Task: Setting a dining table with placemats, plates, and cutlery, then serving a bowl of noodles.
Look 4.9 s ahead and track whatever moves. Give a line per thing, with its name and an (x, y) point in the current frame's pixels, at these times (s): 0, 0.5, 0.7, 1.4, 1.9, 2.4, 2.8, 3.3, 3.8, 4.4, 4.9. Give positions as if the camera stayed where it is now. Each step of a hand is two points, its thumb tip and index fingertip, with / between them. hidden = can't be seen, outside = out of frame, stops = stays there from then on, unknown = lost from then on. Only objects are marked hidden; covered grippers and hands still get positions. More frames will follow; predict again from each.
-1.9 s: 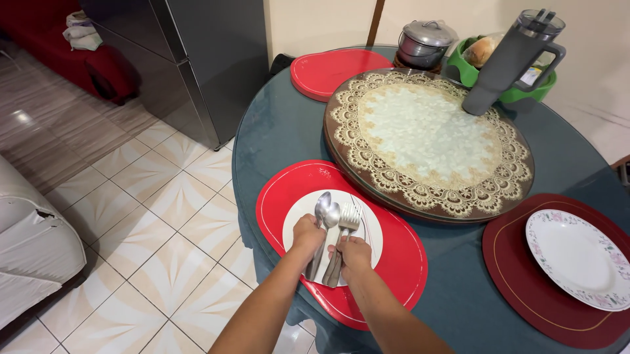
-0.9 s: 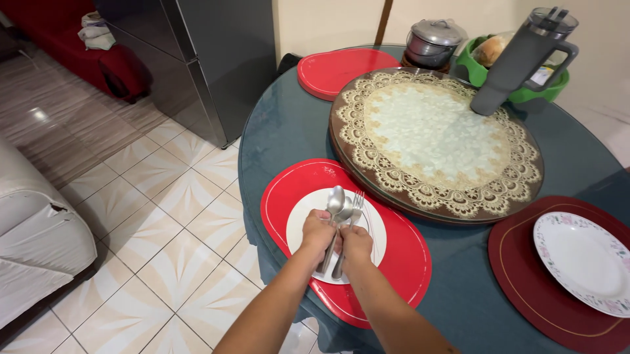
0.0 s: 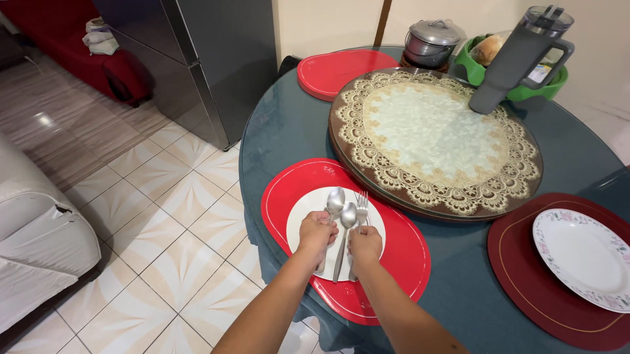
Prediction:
silver spoon: (330, 221) (351, 214) (371, 211) (549, 234) (593, 254) (591, 253) (606, 260) (606, 260) (606, 260) hidden hidden
silver fork: (359, 231) (355, 219) (375, 218) (542, 238) (576, 256) (575, 254) (561, 257) (565, 248) (590, 266) hidden hidden
left hand: (333, 227)/(328, 213) (353, 218)/(346, 203) (366, 212)/(365, 202) (503, 245)/(500, 236) (533, 258)/(523, 241) (529, 261)/(517, 245) (525, 257)/(513, 245) (505, 241)/(490, 223) (431, 217)/(412, 211) (228, 313)/(224, 301) outside
right hand: (351, 230)/(354, 231) (355, 215)/(353, 218) (367, 219)/(371, 217) (529, 247)/(530, 241) (565, 264)/(563, 257) (558, 255)/(555, 249) (544, 259)/(543, 255) (539, 237)/(541, 226) (472, 211)/(472, 201) (309, 254)/(304, 244) (168, 332)/(164, 323)

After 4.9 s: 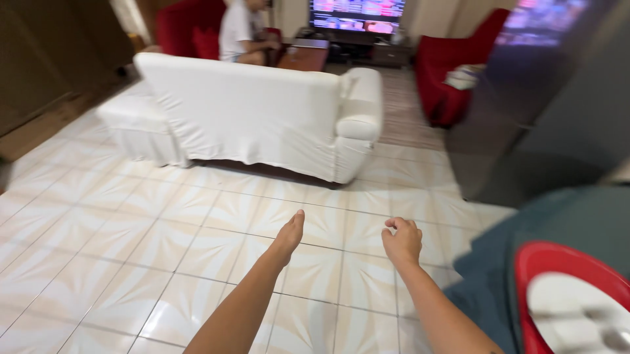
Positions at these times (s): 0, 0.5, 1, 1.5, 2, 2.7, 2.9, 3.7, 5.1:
left hand: (301, 211)/(300, 215) (230, 177)/(233, 187) (144, 179)/(154, 190) (34, 158)/(53, 171) outside outside outside outside outside
right hand: (385, 231)/(387, 225) (312, 183)/(312, 178) (225, 168)/(225, 165) (130, 131)/(141, 144) (28, 114)/(35, 132) outside outside outside outside

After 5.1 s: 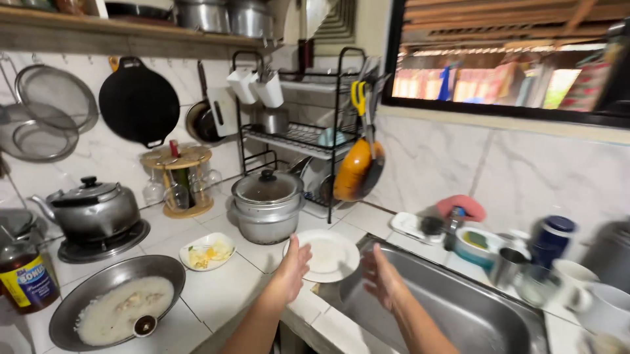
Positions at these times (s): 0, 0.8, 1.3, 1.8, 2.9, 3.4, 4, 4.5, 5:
glass pot lid with black knob: (267, 187) (267, 187) (267, 187) (267, 187) (270, 185) (241, 184) (187, 218) (184, 228) (189, 236)
small white dish of fried eggs: (207, 252) (207, 252) (207, 252) (207, 252) (207, 252) (207, 252) (207, 252) (216, 265) (226, 272)
left hand: (291, 241)/(308, 251) (278, 160)/(292, 169) (300, 135)/(317, 150) (321, 157)/(331, 175) (279, 178)/(279, 174) (246, 173)/(247, 171) (188, 205)/(188, 204) (187, 218)/(188, 217) (192, 227)/(193, 227)
right hand: (376, 247)/(361, 255) (341, 165)/(329, 174) (357, 143)/(344, 154) (359, 173)/(352, 184) (312, 186)/(310, 187) (298, 180)/(296, 181) (247, 255)/(247, 259) (246, 262)/(240, 265) (254, 261)/(249, 264)

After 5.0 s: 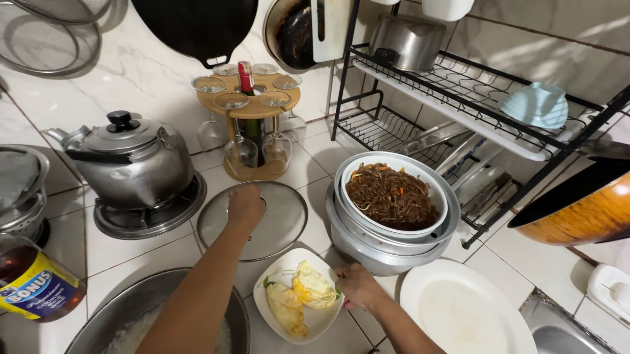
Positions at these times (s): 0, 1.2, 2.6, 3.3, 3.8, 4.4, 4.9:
left hand: (256, 201)/(257, 199) (274, 194)/(270, 196) (348, 176)/(351, 174) (341, 171)/(344, 169) (333, 168)/(336, 169) (331, 168)/(333, 169) (339, 169)/(346, 165)
right hand: (339, 283)/(329, 279) (329, 258)/(330, 258) (441, 205)/(447, 199) (441, 206)/(447, 198) (453, 197)/(449, 192) (450, 200)/(446, 197) (447, 204)/(444, 201)

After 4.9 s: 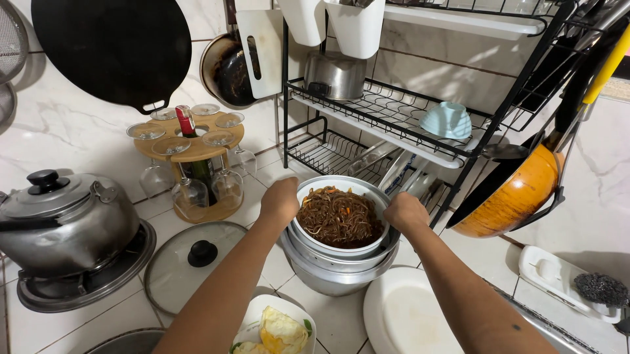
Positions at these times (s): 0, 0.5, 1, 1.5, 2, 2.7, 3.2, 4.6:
left hand: (289, 195)/(295, 191) (285, 182)/(285, 182) (227, 229)/(216, 240) outside unknown
right hand: (393, 213)/(391, 210) (370, 196)/(372, 193) (296, 202)/(299, 201) (81, 265)/(98, 267) unknown

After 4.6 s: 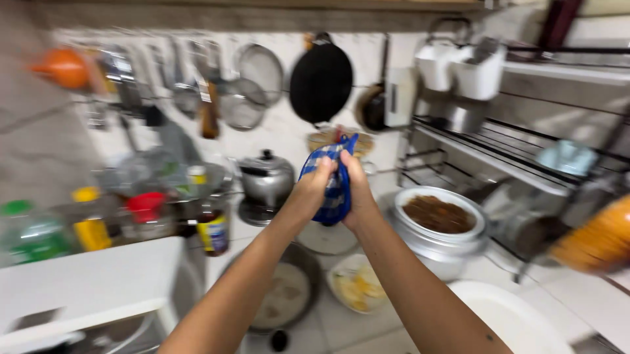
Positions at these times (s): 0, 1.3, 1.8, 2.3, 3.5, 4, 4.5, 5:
white bowl of brown noodles: (439, 213) (426, 211) (427, 210) (428, 207) (428, 208) (423, 213) (427, 203) (434, 202)
blue checkered pot holder: (330, 179) (375, 224) (388, 233) (403, 237) (426, 224) (424, 233) (410, 232) (414, 243)
left hand: (324, 160)/(338, 167) (340, 210)/(368, 207) (353, 218)/(381, 216) (367, 219)/(394, 218) (399, 213)/(428, 225) (383, 218)/(412, 215) (376, 224)/(406, 213) (383, 230)/(415, 217)
right hand: (346, 152)/(330, 157) (423, 239)/(420, 232) (427, 237)/(425, 236) (431, 227)/(430, 223) (434, 220)/(431, 214) (422, 212)/(419, 206) (418, 224)/(419, 213) (425, 229)/(429, 226)

